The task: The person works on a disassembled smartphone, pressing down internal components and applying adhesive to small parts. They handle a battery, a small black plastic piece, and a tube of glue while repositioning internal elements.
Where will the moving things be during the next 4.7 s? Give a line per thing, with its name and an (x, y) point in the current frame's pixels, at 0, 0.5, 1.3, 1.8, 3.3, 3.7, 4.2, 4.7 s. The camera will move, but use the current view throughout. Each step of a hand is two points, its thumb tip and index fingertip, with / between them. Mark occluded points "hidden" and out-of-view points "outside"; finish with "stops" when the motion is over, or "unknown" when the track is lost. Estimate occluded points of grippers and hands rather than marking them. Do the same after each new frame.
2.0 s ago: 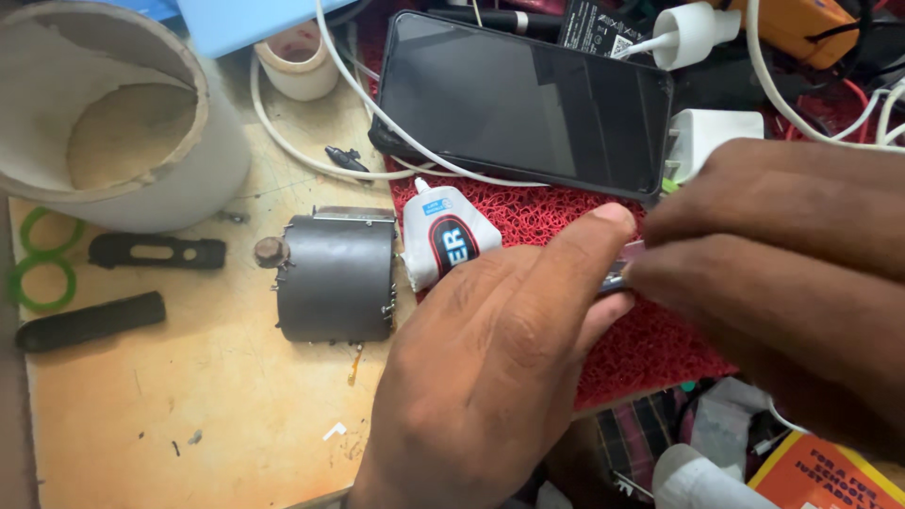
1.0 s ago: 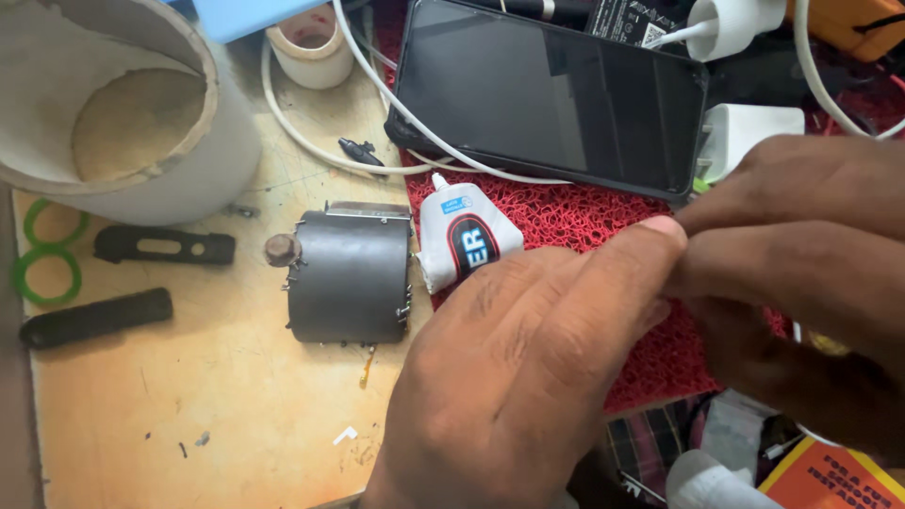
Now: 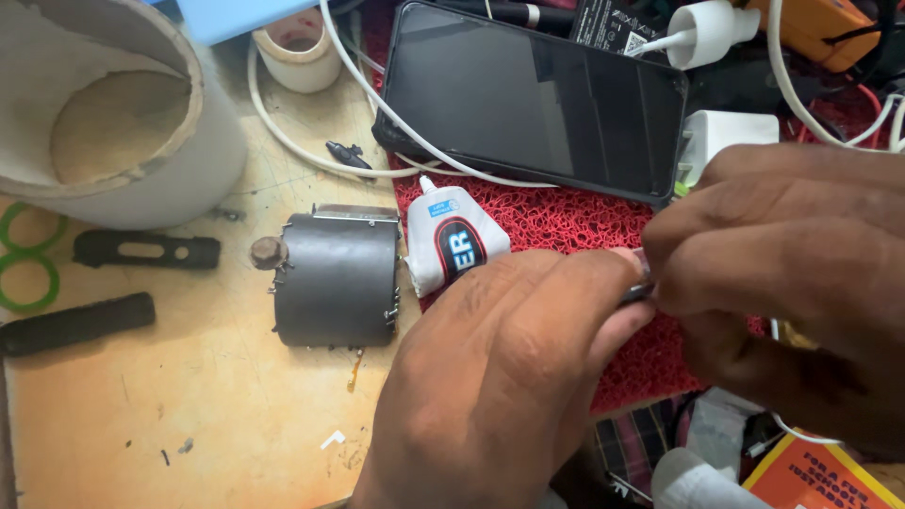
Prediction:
disassembled smartphone with translucent back cover: (641, 284) (647, 269) (655, 284) (651, 279) (655, 272) stops
left hand: (634, 318)/(597, 272) (646, 371)/(659, 292) (639, 309)/(638, 235) (641, 316)/(625, 253) (617, 345)/(620, 279) (642, 323)/(626, 282) (624, 371)/(639, 286) (610, 354)/(637, 277)
right hand: (696, 349)/(712, 327) (733, 282)/(725, 229) (686, 305)/(673, 260) (704, 316)/(673, 256) (721, 355)/(664, 274) (719, 298)/(685, 267) (707, 280)/(715, 245) (695, 296)/(702, 263)

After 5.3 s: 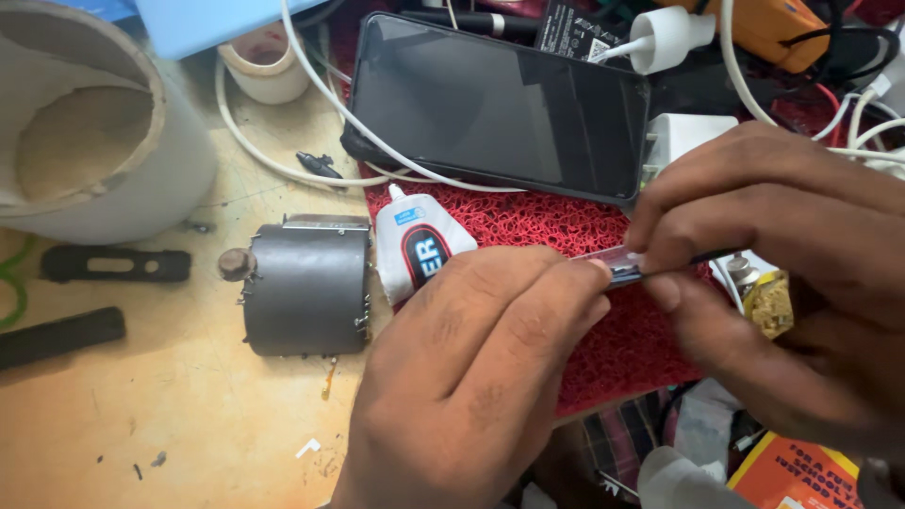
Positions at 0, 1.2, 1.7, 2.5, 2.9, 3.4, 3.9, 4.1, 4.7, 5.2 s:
disassembled smartphone with translucent back cover: (621, 269) (599, 261) (591, 259) (594, 271) (591, 262) (598, 270) (595, 269) (599, 266) (584, 280) (580, 284)
left hand: (602, 301)/(590, 263) (591, 344)/(603, 254) (595, 331)/(602, 242) (591, 289)/(568, 246) (583, 318)/(567, 265) (591, 362)/(606, 275) (592, 347)/(588, 279) (580, 335)/(580, 262) (595, 301)/(545, 234) (587, 293)/(551, 232)
right hand: (662, 278)/(658, 257) (638, 291)/(636, 245) (611, 286)/(627, 243) (642, 287)/(617, 256) (632, 319)/(610, 285) (651, 302)/(634, 253) (637, 293)/(622, 251) (635, 298)/(615, 262) (647, 323)/(611, 244) (647, 330)/(601, 248)

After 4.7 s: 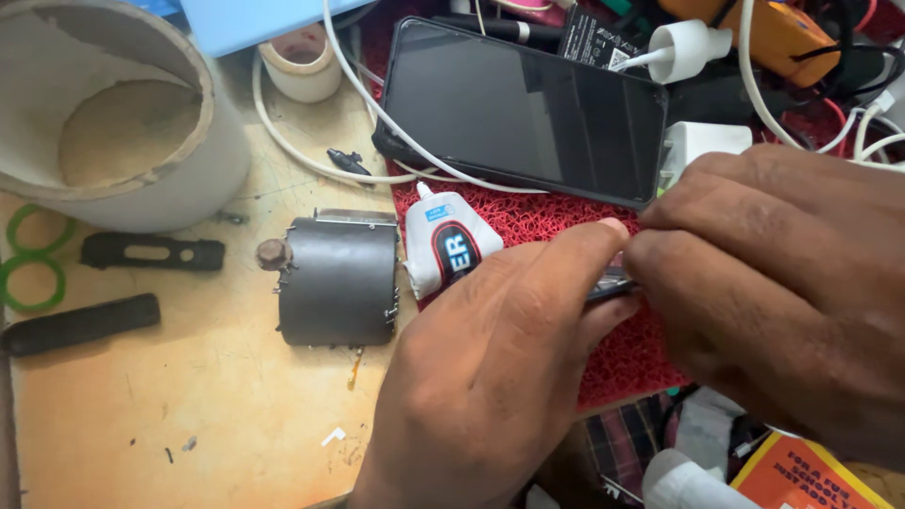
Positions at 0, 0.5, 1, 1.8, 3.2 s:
disassembled smartphone with translucent back cover: (614, 280) (610, 284) (628, 269) stops
right hand: (667, 325)/(637, 247) (667, 332)/(628, 250) (678, 301)/(662, 256) (656, 309)/(639, 252) (675, 304)/(659, 261)

